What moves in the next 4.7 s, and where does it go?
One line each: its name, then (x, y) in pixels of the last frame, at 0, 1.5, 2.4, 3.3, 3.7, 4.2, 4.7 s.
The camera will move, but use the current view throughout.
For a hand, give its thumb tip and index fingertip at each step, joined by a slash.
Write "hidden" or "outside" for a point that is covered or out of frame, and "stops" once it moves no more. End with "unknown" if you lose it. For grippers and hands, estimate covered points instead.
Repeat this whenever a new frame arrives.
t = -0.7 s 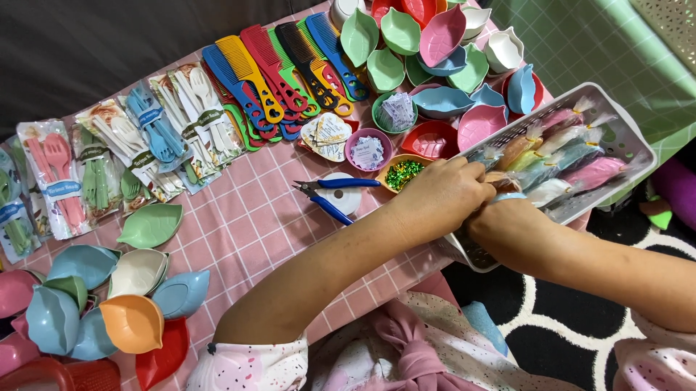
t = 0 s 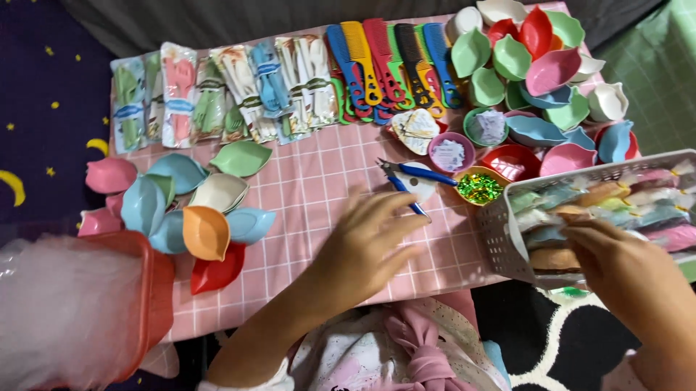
blue leaf-shaped dish: (535, 130) (535, 130) (542, 140) (608, 125) (505, 214) (381, 185) (364, 192)
small clear plastic bag: hidden hidden (337, 229) (332, 247) (337, 251) (314, 256) (327, 239)
plastic-wrapped blue dish: (552, 234) (571, 242) stops
left hand: (419, 250)/(426, 220) (242, 271)/(245, 262) (324, 221)/(326, 203) (312, 212)/(318, 210) (338, 207)/(340, 210) (344, 199)/(349, 199) (340, 192)/(351, 190)
right hand: (573, 248)/(561, 228) (469, 261)/(472, 254) (571, 144)/(588, 159) (668, 114)/(662, 116) (569, 219)/(578, 221) (405, 155)/(399, 152) (382, 164)/(377, 164)

